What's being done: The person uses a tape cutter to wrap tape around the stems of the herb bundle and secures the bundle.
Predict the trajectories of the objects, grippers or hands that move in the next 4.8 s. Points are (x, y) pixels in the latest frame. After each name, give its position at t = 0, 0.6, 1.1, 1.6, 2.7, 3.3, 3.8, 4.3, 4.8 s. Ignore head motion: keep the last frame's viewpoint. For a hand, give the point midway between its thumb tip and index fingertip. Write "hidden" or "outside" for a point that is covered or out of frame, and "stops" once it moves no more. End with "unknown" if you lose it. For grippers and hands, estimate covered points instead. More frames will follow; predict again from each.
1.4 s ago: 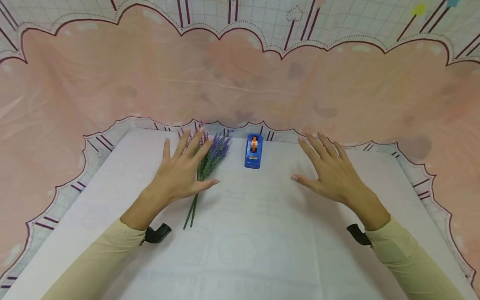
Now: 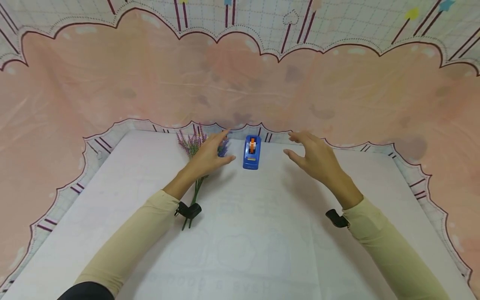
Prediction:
left hand: (228, 143) (236, 142) (242, 142) (247, 144) stops
right hand: (281, 144) (278, 140) (272, 140) (266, 139) (244, 143) stops

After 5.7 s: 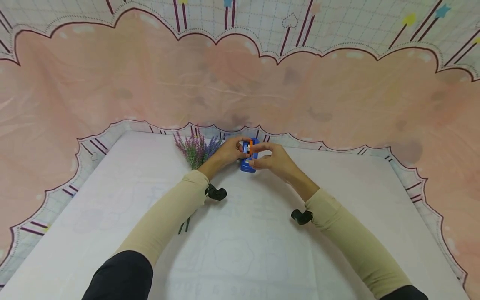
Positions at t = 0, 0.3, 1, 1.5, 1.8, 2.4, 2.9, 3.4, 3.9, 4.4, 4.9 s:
right hand: (245, 156) (250, 159) (247, 168) (246, 171) (246, 172) (244, 175) (244, 177) (242, 179) (242, 181) (242, 185) (241, 191)

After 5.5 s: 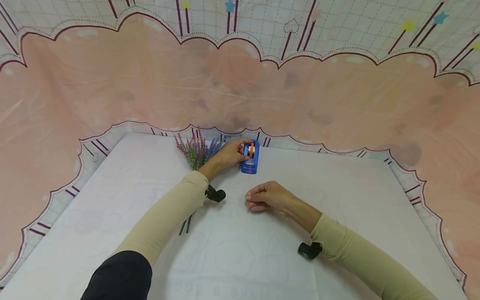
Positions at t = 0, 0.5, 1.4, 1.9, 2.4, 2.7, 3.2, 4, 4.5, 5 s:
left hand: (246, 149) (246, 149) (244, 151) (239, 150) (228, 154) (218, 157) (201, 162) (189, 184) (195, 190) (195, 192)

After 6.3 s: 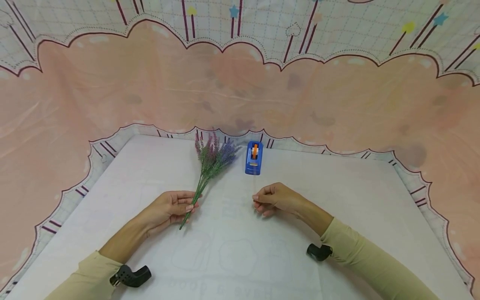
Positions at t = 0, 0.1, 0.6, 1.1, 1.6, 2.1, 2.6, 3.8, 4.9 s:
purple lavender bundle: (208, 171) (209, 170) (222, 157) (266, 159) (290, 179) (293, 185) (296, 185) (295, 187) (299, 193)
left hand: (190, 200) (191, 202) (204, 196) (235, 188) (245, 193) (242, 190) (242, 187) (241, 187) (245, 191)
right hand: (248, 201) (248, 201) (248, 202) (248, 204) (248, 204) (249, 199) (256, 183) (249, 191) (254, 192)

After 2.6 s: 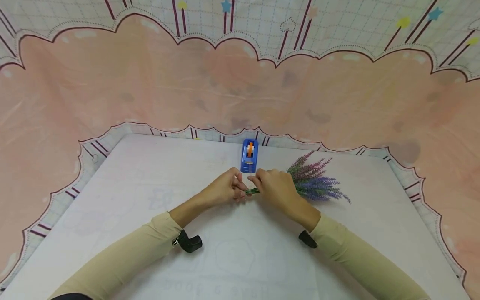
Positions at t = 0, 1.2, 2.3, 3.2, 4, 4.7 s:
right hand: (250, 183) (244, 191) (249, 192) (251, 187) stops

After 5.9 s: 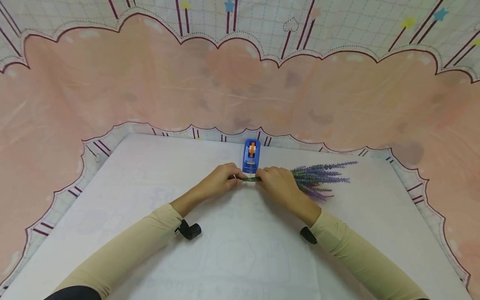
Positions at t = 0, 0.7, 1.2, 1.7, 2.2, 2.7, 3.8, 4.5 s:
left hand: (239, 181) (239, 176) (236, 176) (236, 175) (237, 175) (236, 173) (240, 165) (239, 165)
right hand: (252, 181) (252, 178) (252, 178) (251, 177) (251, 173) (251, 173) (251, 165) (248, 166)

